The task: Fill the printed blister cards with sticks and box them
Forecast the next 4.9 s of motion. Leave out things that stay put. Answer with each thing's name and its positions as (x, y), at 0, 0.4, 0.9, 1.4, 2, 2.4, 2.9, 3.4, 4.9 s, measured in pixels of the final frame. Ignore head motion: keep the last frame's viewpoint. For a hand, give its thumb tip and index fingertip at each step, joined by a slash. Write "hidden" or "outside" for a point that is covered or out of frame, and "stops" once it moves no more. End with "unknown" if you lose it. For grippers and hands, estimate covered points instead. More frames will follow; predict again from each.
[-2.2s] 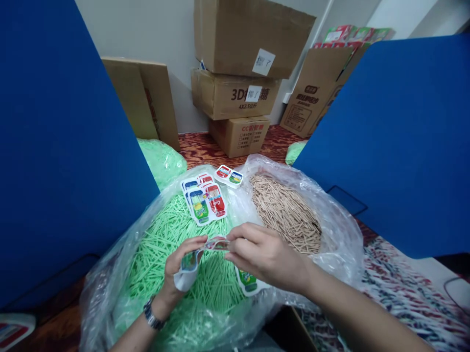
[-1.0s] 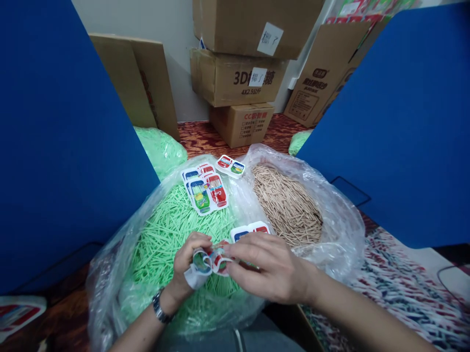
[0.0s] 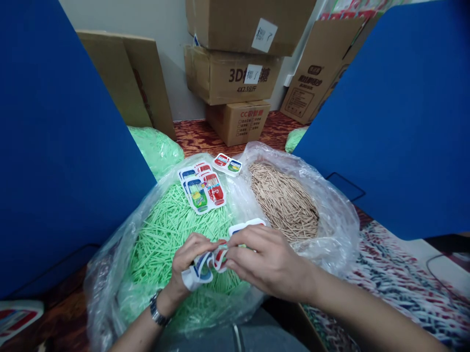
printed soda-can blister card: (211, 262) (216, 260) (222, 254) (231, 247) (245, 247) (240, 248) (222, 258) (210, 267) (208, 225)
left hand: (217, 258)/(220, 247) (216, 257)/(222, 247) (219, 255)/(229, 247) (229, 247)/(233, 251) (243, 246)/(248, 235) (239, 248)/(242, 240) (226, 260)/(225, 249) (213, 263)/(213, 255) (201, 230)/(194, 220)
right hand: (231, 264)/(232, 258) (227, 259)/(228, 253) (231, 259)/(230, 253) (247, 238)/(244, 242) (261, 235)/(257, 239) (299, 227)/(294, 225) (293, 209)/(295, 196) (230, 259)/(221, 258) (220, 220)/(217, 219)

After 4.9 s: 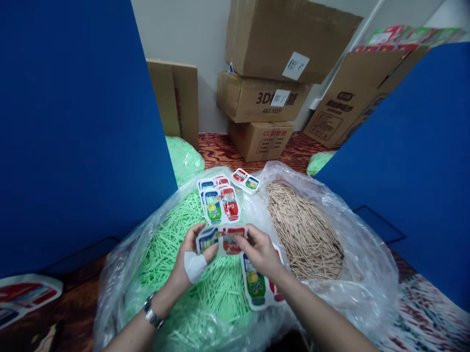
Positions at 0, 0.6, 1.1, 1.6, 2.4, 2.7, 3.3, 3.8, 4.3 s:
printed soda-can blister card: (222, 240) (222, 206) stops
printed soda-can blister card: (264, 279) (267, 274) (267, 260) (265, 263) (252, 263) (251, 262) (254, 264) (260, 255) (262, 250)
bunch of brown sticks: hidden hidden hidden hidden hidden hidden (295, 215) (305, 204) (310, 208)
left hand: (216, 244)/(209, 232) (215, 210)/(207, 206) (238, 248)/(234, 231) (266, 275)/(262, 268) (266, 275)/(261, 270) (265, 275)/(260, 271) (266, 276)/(263, 272) (270, 265)/(262, 268) (264, 256)/(255, 263)
right hand: (236, 238)/(232, 235) (269, 258)/(270, 242) (276, 238)/(275, 239) (281, 258)/(274, 261) (278, 213)/(287, 209) (279, 214)/(284, 211) (294, 211)/(291, 217) (306, 209)/(293, 211) (306, 217)/(295, 216)

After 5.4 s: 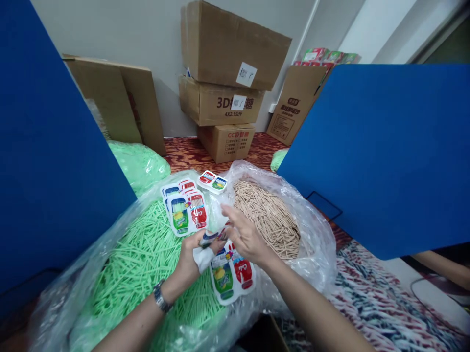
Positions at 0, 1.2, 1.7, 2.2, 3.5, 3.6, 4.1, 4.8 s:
printed soda-can blister card: (215, 238) (166, 241) (158, 237) (151, 234) (171, 243) (171, 243) (178, 237) (189, 217)
bunch of green sticks: hidden hidden hidden hidden (167, 219) (166, 230) hidden hidden
left hand: (221, 244)/(219, 242) (171, 250)/(162, 260) (164, 250)/(158, 252) (157, 245)/(154, 244) (173, 254)/(167, 265) (175, 253)/(169, 259) (161, 244)/(167, 255) (192, 249)/(195, 237)
right hand: (228, 229)/(222, 207) (164, 236)/(171, 236) (185, 275)/(188, 274) (186, 262)/(179, 263) (172, 230)/(167, 218) (183, 223)/(179, 204) (188, 226)/(193, 224) (221, 253)/(221, 237)

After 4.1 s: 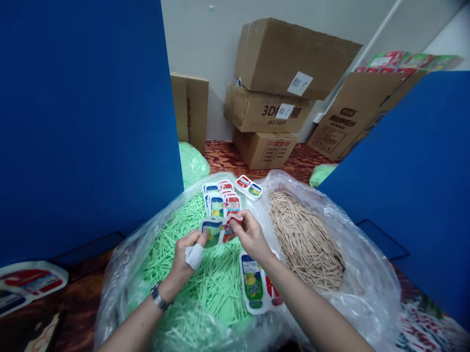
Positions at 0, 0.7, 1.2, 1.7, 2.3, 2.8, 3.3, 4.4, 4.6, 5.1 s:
printed soda-can blister card: (221, 230) (226, 214) stops
printed soda-can blister card: (262, 281) (265, 276) (269, 256) (266, 252) (261, 250) (254, 249) hidden (277, 246) (279, 246) (274, 245)
bunch of brown sticks: hidden hidden hidden hidden hidden hidden (288, 215) (335, 209) (330, 217) (298, 228)
left hand: (208, 232)/(210, 244) (227, 245)/(230, 235) (238, 249)/(237, 232) (251, 262)/(241, 229) (258, 262)/(254, 256) (252, 260)/(250, 253) unknown
right hand: (233, 222)/(236, 221) (256, 257)/(256, 241) (270, 237)/(269, 238) (261, 242)/(257, 246) (272, 235)/(263, 230) unknown

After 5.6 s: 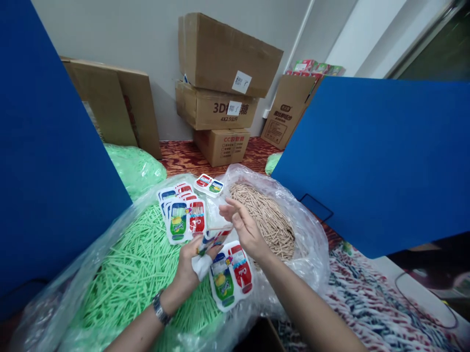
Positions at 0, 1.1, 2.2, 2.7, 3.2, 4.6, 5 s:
printed soda-can blister card: (214, 241) hidden (162, 265) (165, 265) (155, 272) (135, 250) (136, 253)
right hand: (234, 217)/(226, 203) (185, 253)/(185, 255) (168, 245)/(153, 237) (181, 239)/(185, 214) (173, 247)/(161, 238) (174, 318)/(149, 315) (162, 322)/(162, 316)

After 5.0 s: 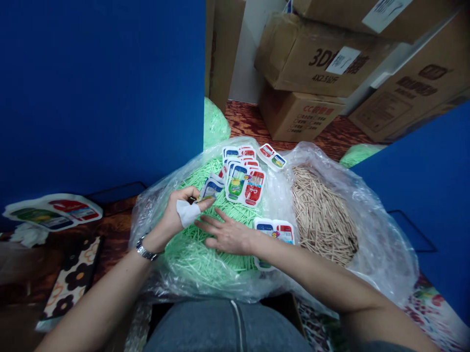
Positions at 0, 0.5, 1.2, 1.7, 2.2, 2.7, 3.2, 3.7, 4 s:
printed soda-can blister card: (211, 189) (210, 186) (204, 175) (209, 176) (203, 181) (227, 193) (228, 198) (227, 201) (228, 205)
bunch of green sticks: hidden hidden (220, 207) (229, 209) (249, 193) (282, 167) (263, 178) hidden hidden
left hand: (212, 201)/(197, 206) (211, 198)/(195, 205) (208, 186)/(196, 197) (213, 189)/(202, 198) (210, 194)/(202, 199) (228, 211)/(216, 217) (229, 213)/(221, 220) (227, 211)/(223, 213) (224, 205)/(226, 203)
right hand: (214, 247)/(214, 243) (214, 242)/(215, 240) (223, 217)/(227, 225) (228, 218)/(232, 220) (225, 223)/(226, 225) (275, 165)/(264, 169) (252, 181)/(240, 185) (239, 198)/(232, 173) (246, 183)/(246, 165)

